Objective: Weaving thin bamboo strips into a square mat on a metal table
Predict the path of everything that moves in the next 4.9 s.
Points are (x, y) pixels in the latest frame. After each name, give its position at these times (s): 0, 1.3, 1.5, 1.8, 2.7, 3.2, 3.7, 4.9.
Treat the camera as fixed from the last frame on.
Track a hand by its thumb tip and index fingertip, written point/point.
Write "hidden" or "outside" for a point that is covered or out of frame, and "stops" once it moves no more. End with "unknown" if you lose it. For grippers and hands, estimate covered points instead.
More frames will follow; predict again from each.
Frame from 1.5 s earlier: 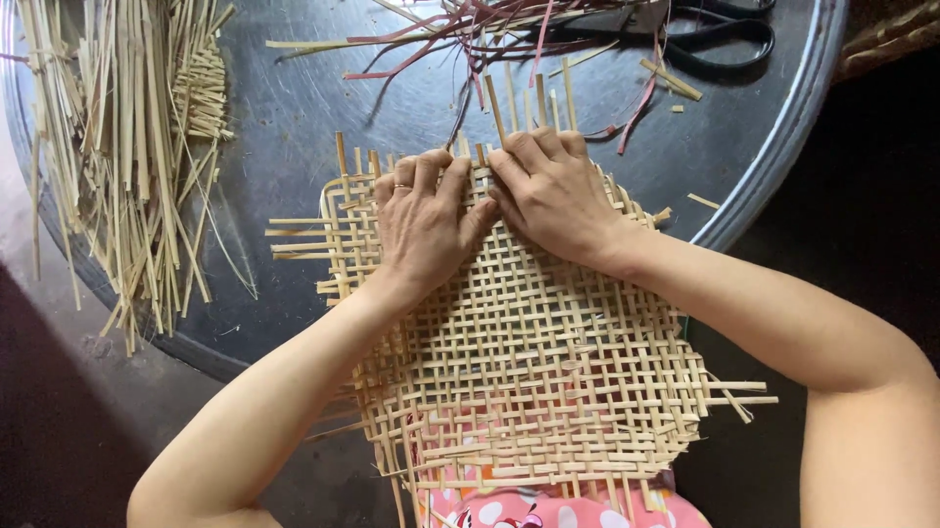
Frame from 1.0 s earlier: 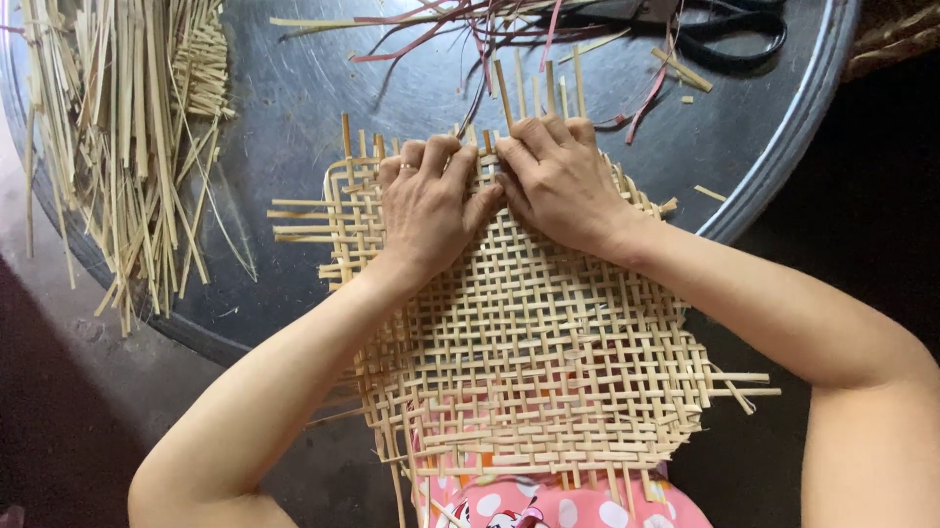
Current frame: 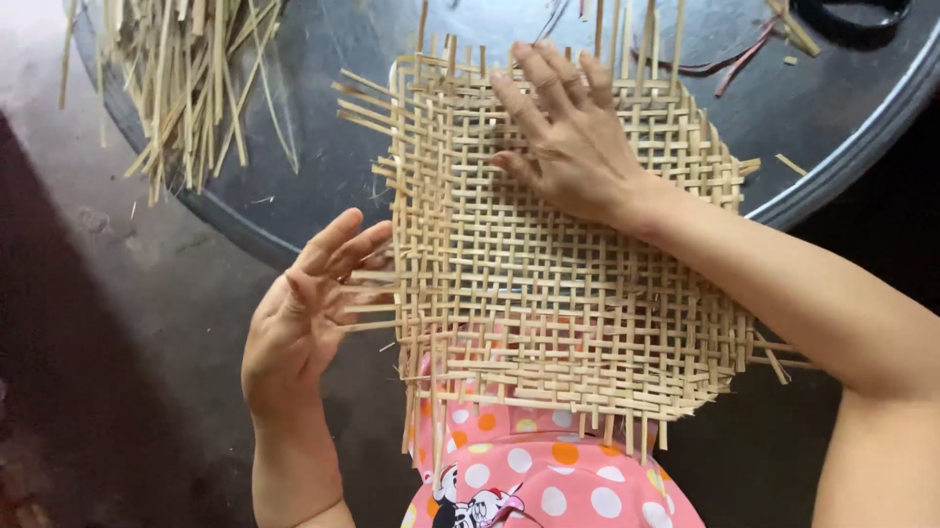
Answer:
woven bamboo mat: (561, 239) (560, 242) (553, 242) (551, 212) (575, 228) (575, 234) (568, 232) (542, 228)
left hand: (303, 274)/(356, 219) (409, 328)/(380, 259) (416, 305)/(392, 254) (398, 319)/(356, 264) (396, 315)/(367, 230) (364, 306)/(296, 242) (348, 281)/(343, 228) (342, 298)/(365, 250)
right hand: (489, 160)/(494, 74) (880, 392)/(869, 325) (820, 389)/(759, 310) (688, 352)/(706, 320) (559, 374)/(572, 309) (568, 375)/(582, 312) (589, 377)/(597, 318) (777, 329)/(780, 331)

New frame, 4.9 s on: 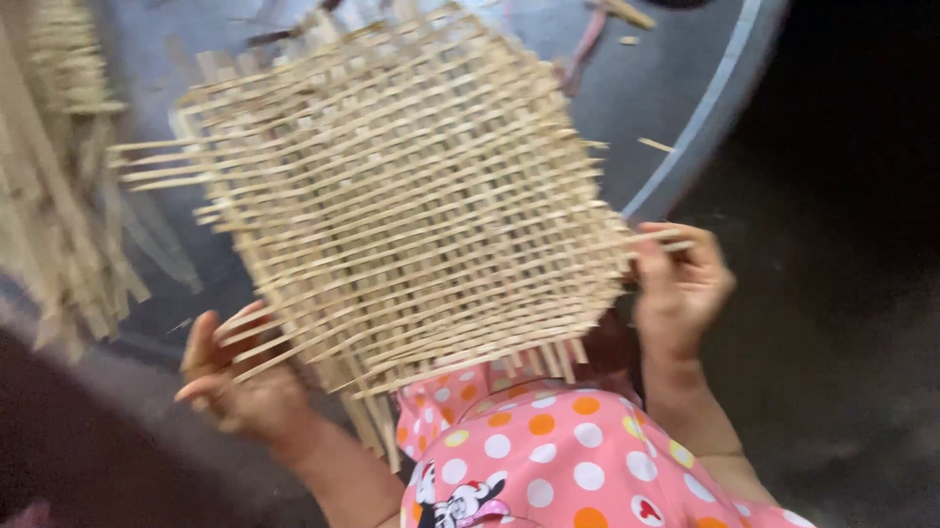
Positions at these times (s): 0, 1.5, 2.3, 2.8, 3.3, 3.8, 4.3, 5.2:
woven bamboo mat: (408, 205) (396, 175) (182, 152) (98, 242) (293, 16) (370, 40) (320, 4) outside
left hand: (182, 389)/(208, 320) (168, 427)/(155, 404) (94, 343)/(123, 307) (81, 412)/(53, 399) (210, 197)/(221, 191) (107, 145)/(118, 116) (91, 139)/(59, 124) (44, 25)/(35, 15)
right hand: (645, 236)/(649, 236) (594, 267)/(615, 234) (382, 225)/(357, 179) (357, 196)/(335, 159) (549, 47)/outside (519, 69)/outside (90, 17)/outside (124, 43)/(112, 54)

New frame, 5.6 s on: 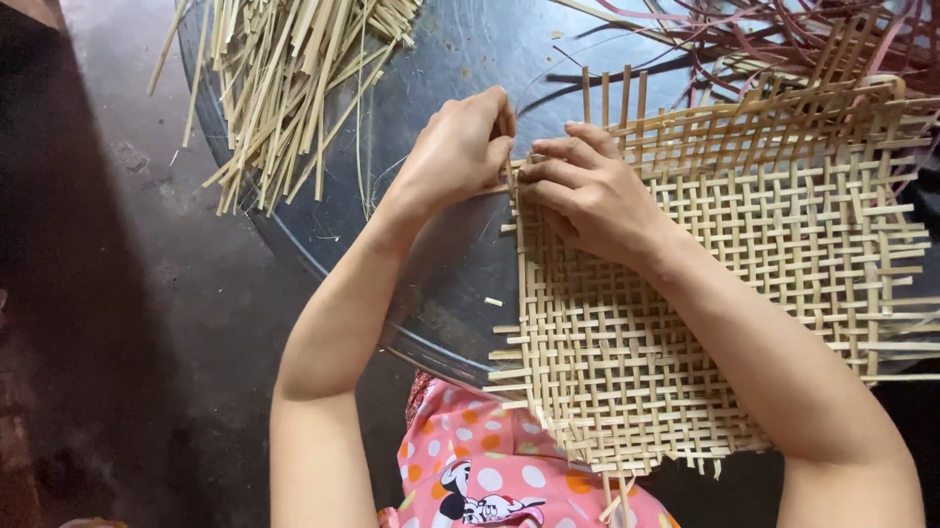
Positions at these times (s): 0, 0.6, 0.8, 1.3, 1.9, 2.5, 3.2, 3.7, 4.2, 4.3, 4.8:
left hand: (500, 139)/(504, 140) (511, 139)/(511, 142) (490, 141)/(491, 138) (473, 171)/(466, 167) (480, 168)/(471, 165) (473, 158)/(470, 167) (483, 127)/(480, 121) (497, 100)/(499, 100) (510, 166)/(501, 162) (510, 163)/(502, 162) (499, 140)/(498, 129)
right hand: (530, 192)/(520, 190) (533, 197)/(523, 201) (529, 200)/(524, 201) (529, 204)/(531, 207) (534, 206)/(533, 209) (533, 209)/(535, 211) (535, 204)/(532, 212) (542, 209)/(521, 210) (546, 187)/(541, 186) (555, 178)/(547, 171) (543, 198)/(529, 199)

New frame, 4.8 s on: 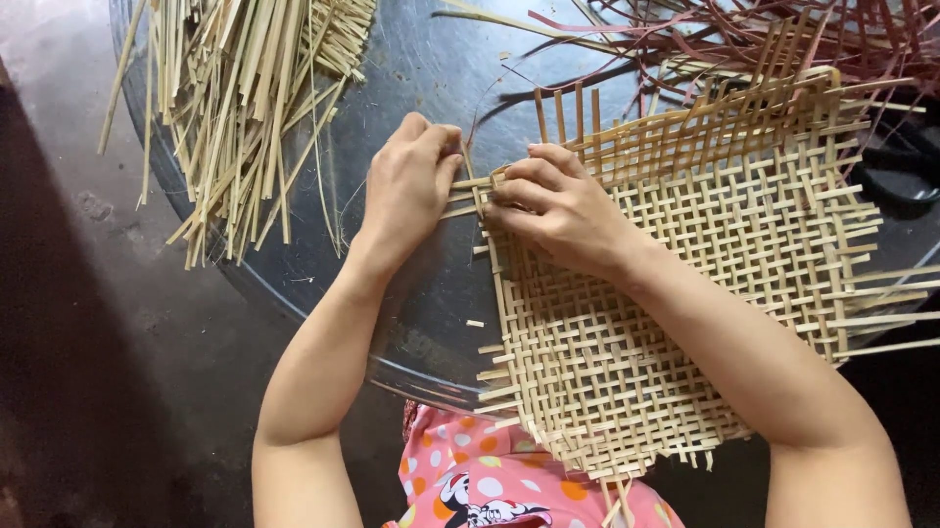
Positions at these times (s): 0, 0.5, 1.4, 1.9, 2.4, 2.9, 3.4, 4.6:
left hand: (457, 157)/(455, 147) (475, 178)/(470, 152) (471, 169)/(469, 163) (479, 182)/(480, 174) (475, 181)/(478, 174) (472, 209)/(466, 181) (478, 205)/(469, 187) (488, 175)/(477, 175)
right hand: (507, 211)/(494, 213) (511, 209)/(487, 213) (509, 185)/(497, 174) (506, 172)/(498, 172) (508, 173)/(499, 174) (509, 170)/(513, 177) (516, 166)/(513, 171) (526, 161)/(509, 157)

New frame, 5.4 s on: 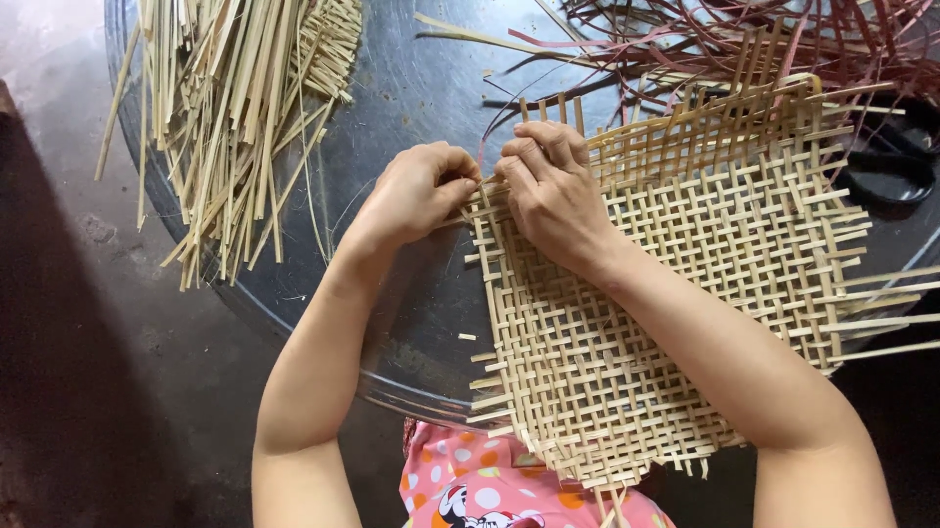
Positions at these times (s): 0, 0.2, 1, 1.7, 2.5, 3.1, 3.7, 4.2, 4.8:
left hand: (471, 185)/(476, 182) (473, 186)/(478, 187) (474, 201)/(483, 204) (474, 188)/(494, 171) (449, 185)/(442, 191) (464, 196)/(461, 201) (454, 180)/(454, 179) (468, 198)/(468, 192) (475, 223)/(474, 190)
right hand: (507, 174)/(503, 175) (510, 174)/(503, 176) (499, 179)/(506, 192) (505, 182)/(502, 179) (518, 191)/(514, 185) (519, 191)/(514, 186) (516, 189)/(505, 179) (506, 181)/(505, 179) (508, 172)/(503, 174)

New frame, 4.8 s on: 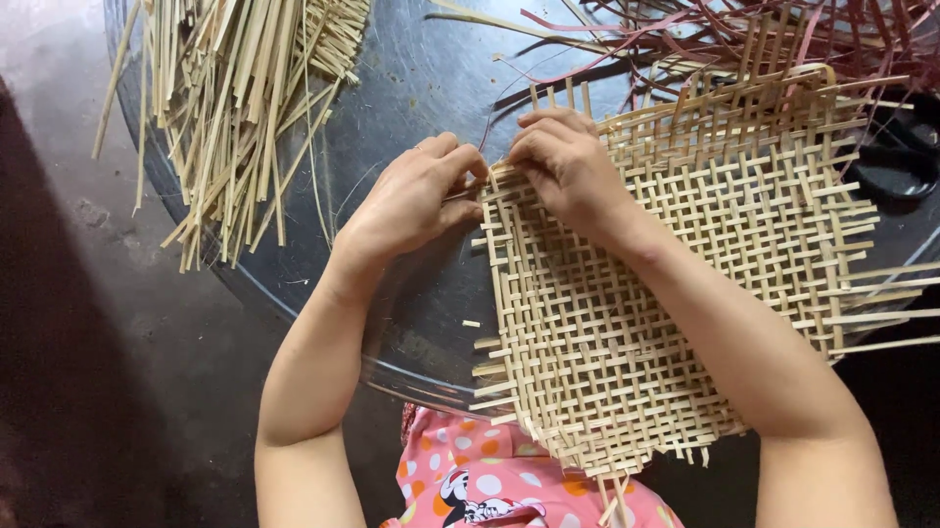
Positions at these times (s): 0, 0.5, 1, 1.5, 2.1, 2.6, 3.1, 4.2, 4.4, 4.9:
left hand: (479, 211)/(479, 177) (480, 212)/(476, 185) (481, 216)/(474, 184) (480, 215)/(471, 183) (480, 213)/(468, 186) (438, 187)/(433, 181) (466, 190)/(461, 184) (517, 132)/(524, 118) (512, 139)/(520, 116) (544, 163)/(544, 128)
right hand: (514, 161)/(509, 162) (515, 162)/(517, 162) (521, 168)/(518, 167) (512, 170)/(518, 161) (508, 168)/(516, 159) (510, 167)/(505, 158) (576, 133)/(545, 117) (601, 110)/(579, 67) (594, 99)/(574, 70) (569, 118)/(564, 63)

